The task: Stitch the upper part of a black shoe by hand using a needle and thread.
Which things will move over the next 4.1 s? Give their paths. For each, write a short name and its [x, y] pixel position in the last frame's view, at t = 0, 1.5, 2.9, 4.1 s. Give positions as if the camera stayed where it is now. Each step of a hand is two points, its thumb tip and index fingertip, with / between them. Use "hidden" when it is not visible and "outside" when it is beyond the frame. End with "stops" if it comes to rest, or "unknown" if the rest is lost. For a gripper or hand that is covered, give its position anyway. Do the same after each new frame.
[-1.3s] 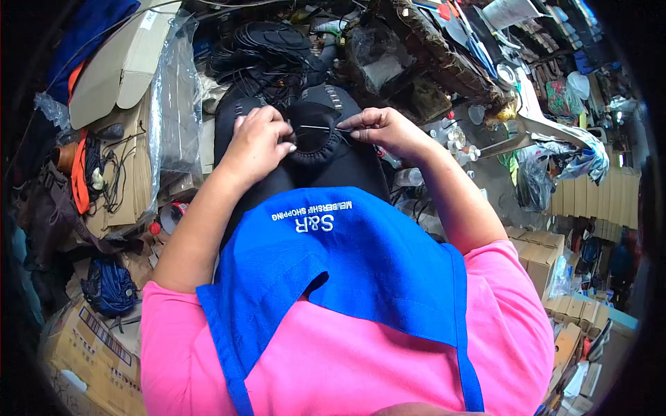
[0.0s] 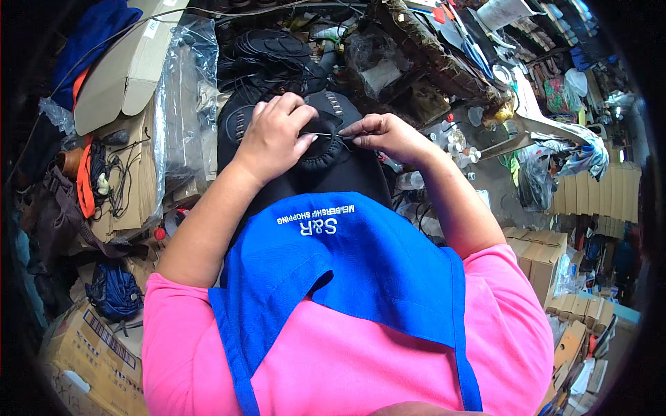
black thread: [344, 145] [328, 121] [334, 135] [345, 133]
left hand: [314, 133]/[311, 122] [305, 143]/[306, 136] [316, 137]/[315, 132] [241, 156]/[247, 150]
right hand: [356, 145]/[341, 135] [352, 144]/[339, 134] [350, 141]/[352, 140] [386, 135]/[391, 133]

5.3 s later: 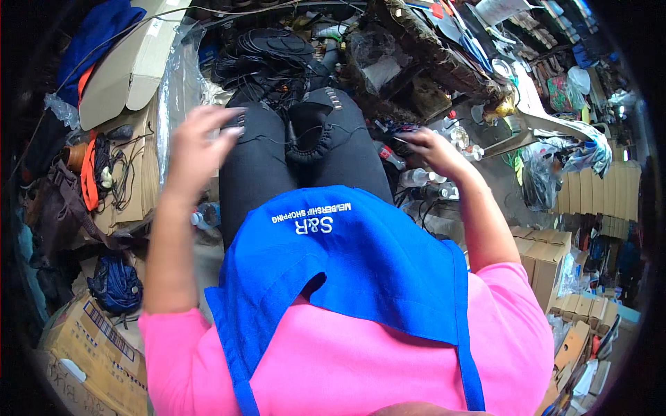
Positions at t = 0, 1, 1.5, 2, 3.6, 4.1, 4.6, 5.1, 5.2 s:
black leather shoe upper: [309, 135] [313, 143] [309, 144] [307, 134] [306, 128] [306, 134] [289, 111] [315, 120] [318, 120]
black thread: [349, 133] hidden hidden [316, 131] [303, 121] [306, 130] [299, 136] [319, 127] [322, 128]
left hand: [234, 133]/[235, 111] [319, 136]/[327, 130] [315, 127]/[320, 114] [289, 154]/[286, 139] [279, 161]/[286, 138] [274, 155]/[289, 133] [268, 139]/[278, 119] [284, 140]/[274, 107] [287, 132]/[275, 106]
right hand: [409, 148]/[397, 136] [353, 141]/[343, 132] [346, 135]/[334, 131] [350, 127]/[357, 131] [325, 118]/[330, 110] [326, 127]/[337, 124] [327, 146]/[342, 148] [348, 138]/[356, 150] [350, 138]/[359, 149]

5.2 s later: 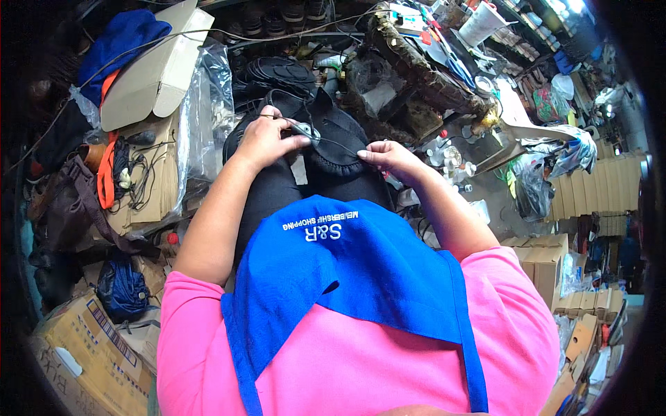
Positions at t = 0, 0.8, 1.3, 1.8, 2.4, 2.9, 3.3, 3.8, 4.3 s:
black leather shoe upper: [331, 137] [357, 164] [334, 151] [329, 158] [330, 156] [336, 161] [337, 161] [339, 163] [335, 167]
metal sewing needle: hidden hidden hidden hidden [372, 140] [359, 149] [358, 151] [357, 153] hidden
black thread: [335, 144] [356, 158] [241, 147] [300, 147] [376, 152] [314, 179] [314, 179] [314, 179] hidden
left hand: [304, 146]/[293, 124] [323, 158]/[322, 133] [161, 162]/[159, 149] [315, 148]/[318, 138] [345, 146]/[344, 145] [343, 147]/[350, 146] [346, 148]/[351, 147] [347, 152]/[354, 151] [343, 156]/[353, 152]
right hand: [358, 154]/[365, 164] [379, 176]/[381, 183] [353, 156]/[357, 159] [347, 147]/[357, 142] [386, 153]/[389, 158] [375, 157]/[365, 149] [373, 158]/[365, 151] [370, 159]/[364, 153] [367, 160]/[360, 159]

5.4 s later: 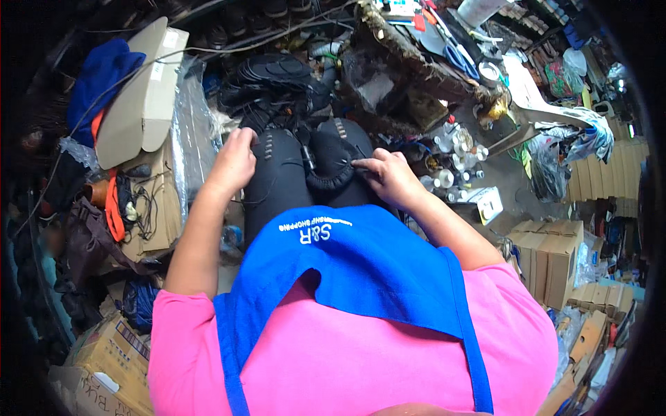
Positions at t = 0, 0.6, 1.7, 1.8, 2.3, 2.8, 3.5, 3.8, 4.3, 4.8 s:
black leather shoe upper: [330, 163] [333, 162] [339, 170] [332, 171] [323, 176] [344, 167] [348, 163] [348, 163] [348, 163] [337, 171]
metal sewing needle: hidden [330, 164] [339, 163] [343, 161] [363, 158] [388, 139] [389, 132] [390, 129] [366, 140] [343, 151]
black thread: [286, 163] [345, 162] hidden hidden [343, 162] [366, 162] [336, 164] [373, 146] [347, 161] hidden
left hand: [255, 150]/[261, 140] [320, 173]/[323, 167] [326, 169]/[333, 159] [329, 168]/[334, 158] [335, 165]/[333, 160] [334, 164]/[338, 159] [284, 165]/[290, 161] [214, 135]/[218, 134] [74, 163]/[76, 168] [326, 156]/[330, 144]
right hand: [370, 181]/[356, 165] [373, 187]/[357, 170] [364, 171]/[354, 161] [359, 169]/[350, 158] [370, 161]/[376, 161] [387, 153]/[391, 150] [379, 167]/[373, 163] [404, 123]/[398, 127] [452, 190]/[453, 183] [359, 158]/[354, 149]

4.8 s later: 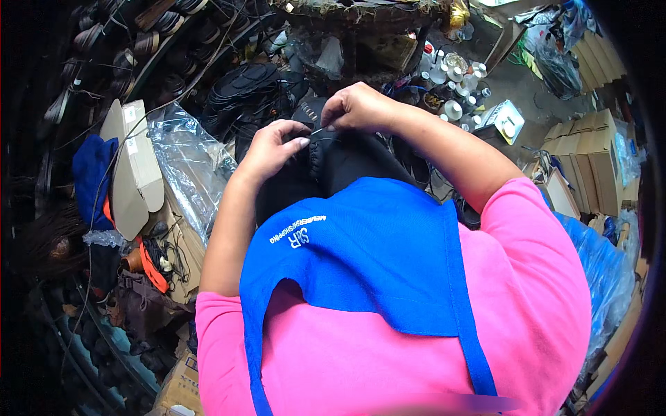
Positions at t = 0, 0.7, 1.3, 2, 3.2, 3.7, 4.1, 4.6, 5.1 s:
black leather shoe upper: [308, 156] [315, 156] [313, 154] [313, 154] [319, 156] [323, 155] [329, 152] [321, 153] [317, 151]
metal sewing needle: [317, 131] [328, 142] [295, 157] hidden [328, 140] [337, 136] [344, 134] [326, 140] [309, 147]
left hand: [303, 143]/[304, 130] [312, 155]/[321, 145] [301, 170]/[292, 153] [192, 140]/[203, 156] [316, 144]/[322, 130] [319, 147]/[323, 132] [325, 143]/[329, 130] [313, 138]/[318, 122] [300, 163]/[301, 153]
right hand: [336, 130]/[328, 124] [345, 152]/[335, 147] [354, 140]/[352, 139] [429, 151]/[436, 155] [351, 138]/[338, 133] [347, 137]/[339, 131] [352, 133]/[345, 133] [342, 141]/[335, 136] [357, 147]/[337, 141]

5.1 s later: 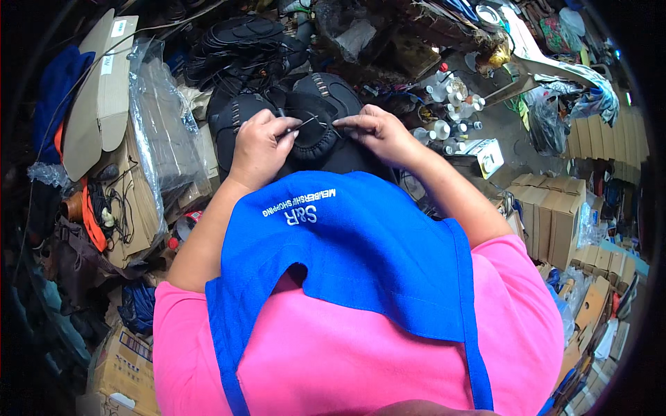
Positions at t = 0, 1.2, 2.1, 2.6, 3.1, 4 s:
metal sewing needle: [306, 122] [316, 126] [315, 127] [331, 123] [338, 120] hidden
black thread: [323, 124] hidden hidden [237, 132] [314, 126] hidden
left hand: [290, 136]/[295, 126] [304, 131]/[314, 123] [302, 134]/[301, 127] [317, 130]/[321, 119] [299, 134]/[296, 131] [311, 127]/[308, 121]
right hand: [355, 137]/[338, 125] [353, 126]/[336, 121] [352, 133]/[336, 123] [341, 129]/[333, 121] [350, 124]/[354, 123] [361, 108]/[362, 100]

